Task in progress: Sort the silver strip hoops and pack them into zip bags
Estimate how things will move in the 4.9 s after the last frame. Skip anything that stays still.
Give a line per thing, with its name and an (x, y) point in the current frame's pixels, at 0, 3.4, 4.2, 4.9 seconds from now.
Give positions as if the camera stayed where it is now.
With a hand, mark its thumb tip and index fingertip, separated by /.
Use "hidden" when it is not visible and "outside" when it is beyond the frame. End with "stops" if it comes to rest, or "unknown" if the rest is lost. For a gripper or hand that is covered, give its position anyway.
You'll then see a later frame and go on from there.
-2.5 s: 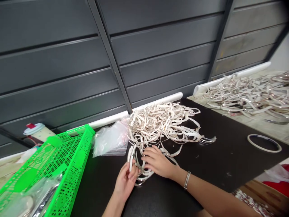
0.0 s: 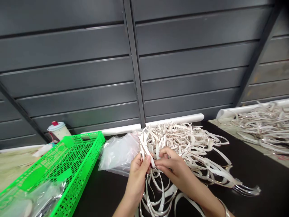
bunch of silver strip hoops: (146, 148) (162, 156) (161, 158) (165, 158)
left hand: (151, 156)/(152, 157) (155, 193)/(154, 169) (168, 178)/(174, 190) (169, 178)/(166, 189)
right hand: (159, 164)/(155, 170) (165, 161)/(160, 164) (167, 163)/(164, 166) (164, 166)/(169, 168)

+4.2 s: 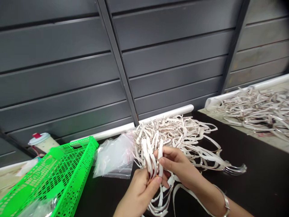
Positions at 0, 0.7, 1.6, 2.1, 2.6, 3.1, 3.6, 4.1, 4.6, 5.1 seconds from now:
bunch of silver strip hoops: (152, 157) (156, 156) (156, 155) (156, 156) (160, 162) (155, 154) (183, 144) (199, 140) (175, 145) (168, 149)
clear zip bag: (115, 155) (115, 155) (115, 155) (115, 155) (115, 155) (115, 155) (115, 155) (120, 152) (129, 148) (145, 159)
left hand: (161, 176)/(168, 187) (162, 175)/(160, 187) (160, 177)/(160, 187) (162, 176)/(160, 186) (167, 176)/(166, 183) (158, 170)/(164, 179) (125, 149)/(125, 145) (114, 155)/(117, 156) (120, 153)/(123, 154) (129, 163)/(132, 165)
right hand: (157, 161)/(156, 164) (155, 165)/(161, 165) (156, 161)/(157, 160) (155, 164)/(159, 165) (160, 160)/(150, 158) (150, 200)/(142, 192) (170, 156)/(166, 164) (180, 139)/(169, 138) (157, 145)/(151, 149) (153, 152)/(152, 158)

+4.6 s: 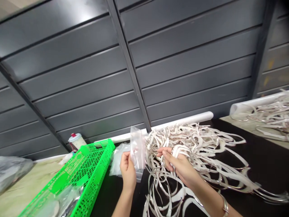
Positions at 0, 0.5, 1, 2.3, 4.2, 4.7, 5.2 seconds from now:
bunch of silver strip hoops: (181, 152) (173, 155) (176, 155) (175, 168) hidden (177, 201) (164, 204)
clear zip bag: (137, 149) (145, 157) (149, 159) (138, 180) (163, 195) (163, 199) (148, 196)
left hand: (132, 154)/(134, 156) (138, 163)/(141, 166) (143, 165)/(147, 165) (132, 176)/(146, 168) outside/(186, 201) (184, 209)/(190, 201) (162, 185)/(170, 182)
right hand: (163, 150)/(158, 153) (159, 156)/(158, 162) (158, 158)/(162, 167) (162, 182)/(162, 189) unknown

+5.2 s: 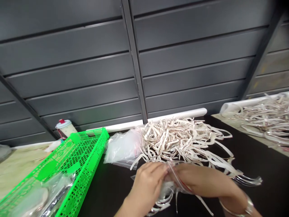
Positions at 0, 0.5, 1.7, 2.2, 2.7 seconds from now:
bunch of silver strip hoops: (165, 190) (164, 175) (121, 204) outside outside
clear zip bag: (162, 184) (162, 167) (115, 215) outside outside
left hand: (164, 172)/(171, 170) (145, 153)/(146, 160) outside outside outside
right hand: (173, 184)/(167, 190) (176, 154)/(179, 160) (138, 216)/outside outside outside

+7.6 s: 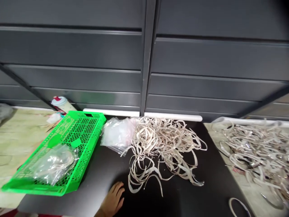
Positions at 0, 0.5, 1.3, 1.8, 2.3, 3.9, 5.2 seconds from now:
small bunch of silver strip hoops: hidden hidden hidden (108, 185) (102, 185) (119, 191) (103, 190)
left hand: (121, 197)/(125, 190) (122, 198)/(126, 192) (128, 193)/(132, 194) (106, 194)/(104, 199) (102, 192)/(104, 191) (119, 193)/(122, 196) (103, 191)/(106, 193)

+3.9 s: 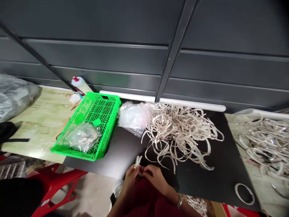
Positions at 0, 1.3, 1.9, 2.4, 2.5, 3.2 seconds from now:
small bunch of silver strip hoops: (138, 164) (124, 162) (119, 163) (123, 160) stops
silver strip hoop: hidden hidden (168, 123) (175, 134) (174, 137) (150, 143)
left hand: (139, 166)/(141, 168) (125, 163)/(127, 164) (121, 164)/(121, 167) (124, 161)/(125, 162) (124, 161)/(126, 162) (123, 163)/(124, 163)
right hand: (145, 171)/(144, 173) (151, 152)/(147, 149) (164, 130)/(162, 124) (174, 134)/(176, 129) (174, 136)/(176, 132) (154, 147)/(149, 140)

